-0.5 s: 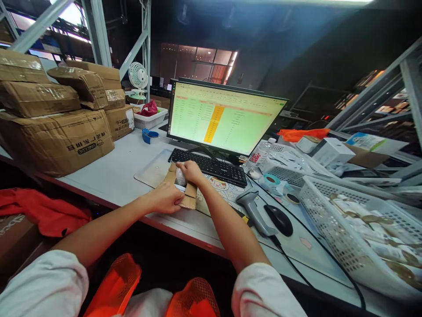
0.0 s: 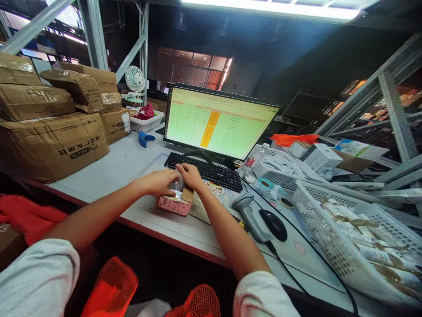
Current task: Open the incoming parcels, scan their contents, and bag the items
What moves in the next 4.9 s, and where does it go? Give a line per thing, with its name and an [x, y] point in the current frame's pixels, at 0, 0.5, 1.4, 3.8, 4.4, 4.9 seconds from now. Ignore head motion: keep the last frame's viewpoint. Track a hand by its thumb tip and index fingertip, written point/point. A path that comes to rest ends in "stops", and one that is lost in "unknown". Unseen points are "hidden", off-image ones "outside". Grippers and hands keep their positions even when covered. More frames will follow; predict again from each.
round white jar: [176, 188] [177, 192] [180, 193] [163, 196] [164, 197] [174, 203]
clear plastic wrap: [177, 183] [180, 183] [183, 187] [164, 200] [231, 228] hidden
left hand: [173, 193]/[177, 182] [175, 196]/[179, 190] [176, 194]/[179, 189] [163, 195]/[162, 186] [164, 191]/[163, 190] [173, 205]/[166, 190]
right hand: [175, 164]/[178, 173] [185, 214]/[184, 197] [192, 208]/[199, 200] [156, 205]/[173, 184] [225, 219]/[223, 229] unknown

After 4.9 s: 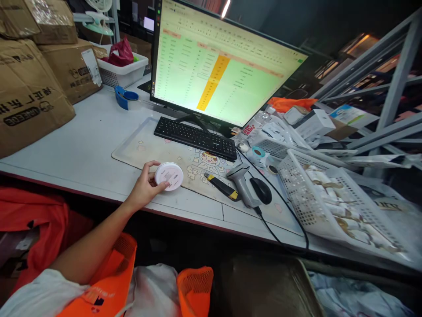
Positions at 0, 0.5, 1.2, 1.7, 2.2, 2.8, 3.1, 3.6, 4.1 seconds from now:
round white jar: [169, 176] [169, 180] [169, 179] [170, 181] [169, 181] [169, 177] [193, 146] [194, 152] [194, 149]
grey barcode scanner: [243, 185] [243, 185] [212, 204] [250, 170] [263, 181] stops
left hand: [169, 182]/[160, 165] [169, 186]/[165, 167] [168, 187]/[164, 168] [168, 186]/[165, 169] [168, 185]/[164, 169] [169, 181]/[162, 165] [201, 165]/[200, 141] [170, 128]/[175, 128] [183, 146]/[184, 148]

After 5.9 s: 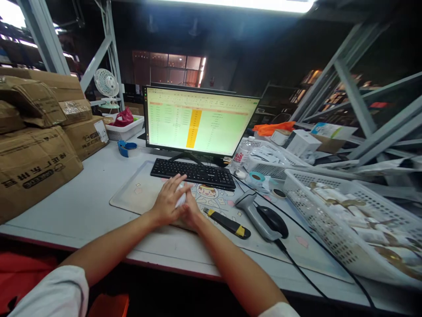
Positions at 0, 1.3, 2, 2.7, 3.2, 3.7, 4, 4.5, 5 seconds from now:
round white jar: [181, 195] [178, 206] stops
left hand: [189, 205]/[192, 186] [186, 211]/[189, 204] stops

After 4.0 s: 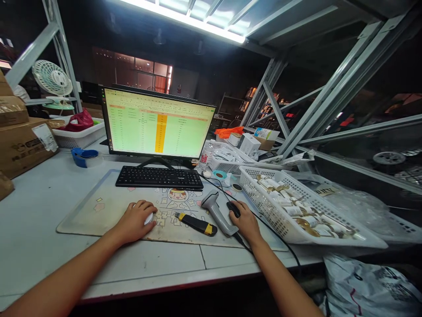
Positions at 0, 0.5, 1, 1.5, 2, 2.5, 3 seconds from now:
round white jar: [148, 217] [147, 218] [147, 217] [147, 217] [147, 217] [145, 213] [144, 207]
left hand: [154, 220]/[157, 213] [154, 220]/[158, 213] [154, 220]/[158, 213] [154, 219]/[157, 213] [154, 219]/[157, 212] [154, 219]/[150, 201] [149, 215]/[147, 196]

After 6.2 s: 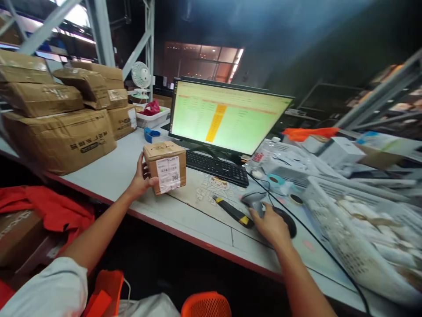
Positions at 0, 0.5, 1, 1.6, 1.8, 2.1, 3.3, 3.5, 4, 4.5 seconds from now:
grey barcode scanner: [256, 204] [231, 217] [232, 200] [250, 202] [248, 197] stops
black and yellow utility knife: [233, 211] [233, 211] [233, 211] [233, 211] [233, 211] [233, 211] [224, 199] [212, 196] [203, 196] [214, 192]
taped cardboard box with white label: [165, 166] [181, 177] [182, 178] [184, 178] [181, 177] [182, 177] [166, 175] [166, 176] [173, 183] [174, 183]
left hand: [158, 180]/[144, 154] [175, 198]/[160, 164] unknown
right hand: [250, 207]/[261, 203] [237, 232]/[231, 217] [237, 211]/[235, 204] [247, 184]/[252, 179] [234, 178]/[233, 167] [231, 178]/[228, 167] [221, 192]/[214, 187] [204, 184]/[201, 181] [195, 181]/[193, 178] [198, 178]/[194, 177]

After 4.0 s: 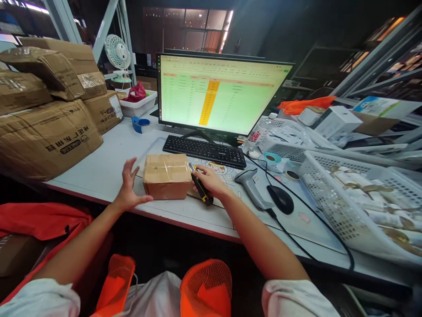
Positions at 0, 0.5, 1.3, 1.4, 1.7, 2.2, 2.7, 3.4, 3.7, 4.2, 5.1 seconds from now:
black and yellow utility knife: [200, 185] [211, 179] [219, 187] [217, 188] [220, 188] [226, 188] [222, 192] [160, 165] [168, 173] [213, 180] [195, 178]
taped cardboard box with white label: [167, 176] [170, 174] [178, 173] [178, 173] [178, 176] [182, 180] [181, 181] [179, 186] [174, 185] [149, 172] [162, 171]
left hand: [153, 197]/[133, 157] [159, 191]/[147, 153] [162, 209]/[149, 185] [160, 186]/[142, 156] [167, 186]/[167, 155] [166, 193]/[165, 157] [168, 196]/[165, 159] [167, 197]/[167, 160] [163, 198]/[166, 160] [149, 181]/[146, 151] [164, 184]/[159, 178]
right hand: [192, 170]/[189, 167] [194, 167]/[190, 166] [211, 173]/[208, 169] [206, 172]/[205, 169] [205, 170]/[204, 170] [211, 174]/[208, 173] [208, 178]/[207, 179] [177, 168]/[173, 166] [185, 173]/[183, 176] [216, 184]/[214, 175] [171, 147]/[174, 154]

